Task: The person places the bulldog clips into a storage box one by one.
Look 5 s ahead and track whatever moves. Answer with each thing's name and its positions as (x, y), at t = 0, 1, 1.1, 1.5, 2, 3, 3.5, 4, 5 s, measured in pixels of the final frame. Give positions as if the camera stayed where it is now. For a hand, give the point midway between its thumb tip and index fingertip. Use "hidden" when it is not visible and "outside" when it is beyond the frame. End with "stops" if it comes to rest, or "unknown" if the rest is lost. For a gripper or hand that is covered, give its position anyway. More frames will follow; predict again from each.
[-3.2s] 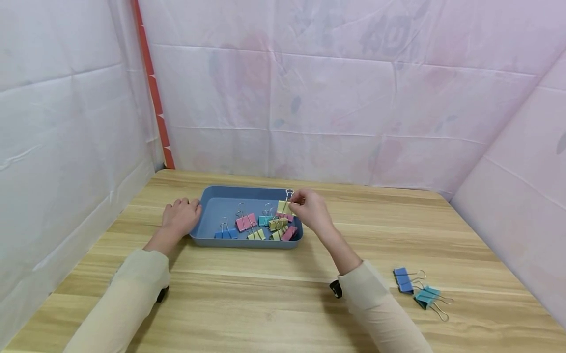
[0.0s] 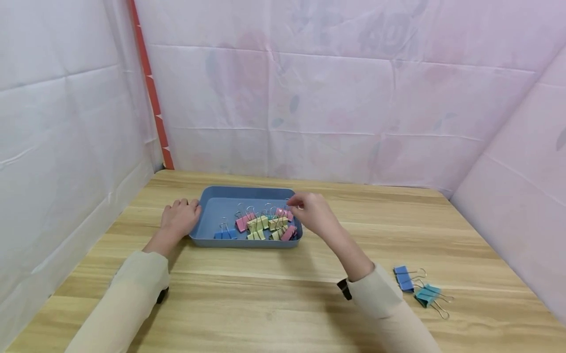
blue bulldog clip: (404, 278) (404, 278) (404, 278) (404, 278) (404, 278) (394, 278) (389, 268) (383, 261) (359, 245)

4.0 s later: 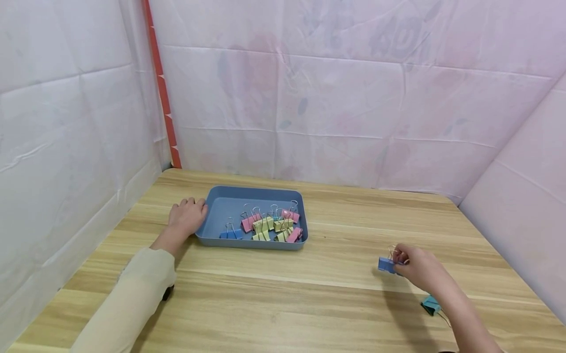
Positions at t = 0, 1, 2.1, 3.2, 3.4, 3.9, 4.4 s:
blue bulldog clip: (389, 266) (365, 249) (339, 239) (325, 232) (322, 231) (320, 232) (315, 227)
right hand: (406, 268) (381, 251) (355, 242) (341, 235) (338, 234) (334, 234) (329, 229)

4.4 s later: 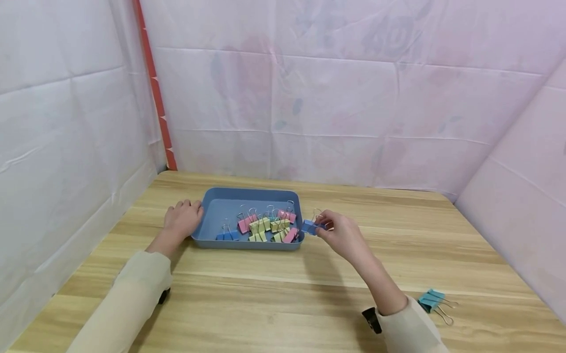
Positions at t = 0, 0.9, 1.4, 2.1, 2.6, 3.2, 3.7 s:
blue bulldog clip: (310, 227) (296, 222) (288, 220) (276, 222) (266, 229) (261, 236) (261, 236)
right hand: (325, 229) (310, 223) (301, 221) (289, 222) (277, 229) (272, 236) (274, 236)

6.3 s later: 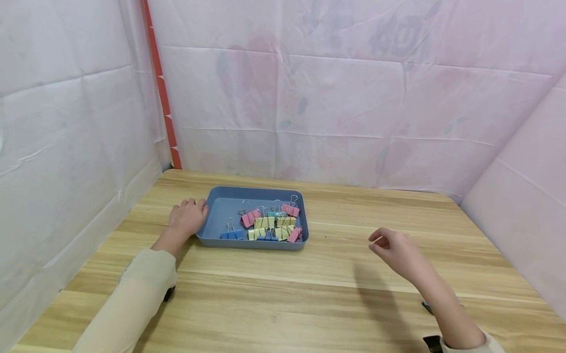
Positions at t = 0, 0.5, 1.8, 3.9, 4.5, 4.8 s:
teal bulldog clip: (427, 306) (427, 306) hidden (419, 275) (401, 264) (392, 257)
right hand: (381, 247) (404, 257) unknown

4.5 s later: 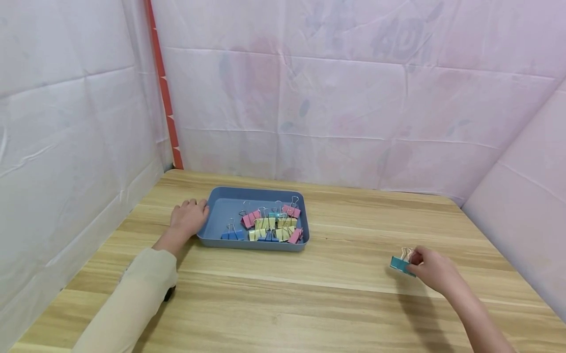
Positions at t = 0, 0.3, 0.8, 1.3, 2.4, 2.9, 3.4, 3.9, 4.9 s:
teal bulldog clip: (402, 266) (392, 259) (377, 251) (364, 245) (340, 233) (329, 227) (318, 217) (308, 210) (297, 206)
right hand: (422, 269) (412, 263) (397, 254) (382, 248) (358, 236) (347, 229) (334, 219) (324, 212) (312, 206)

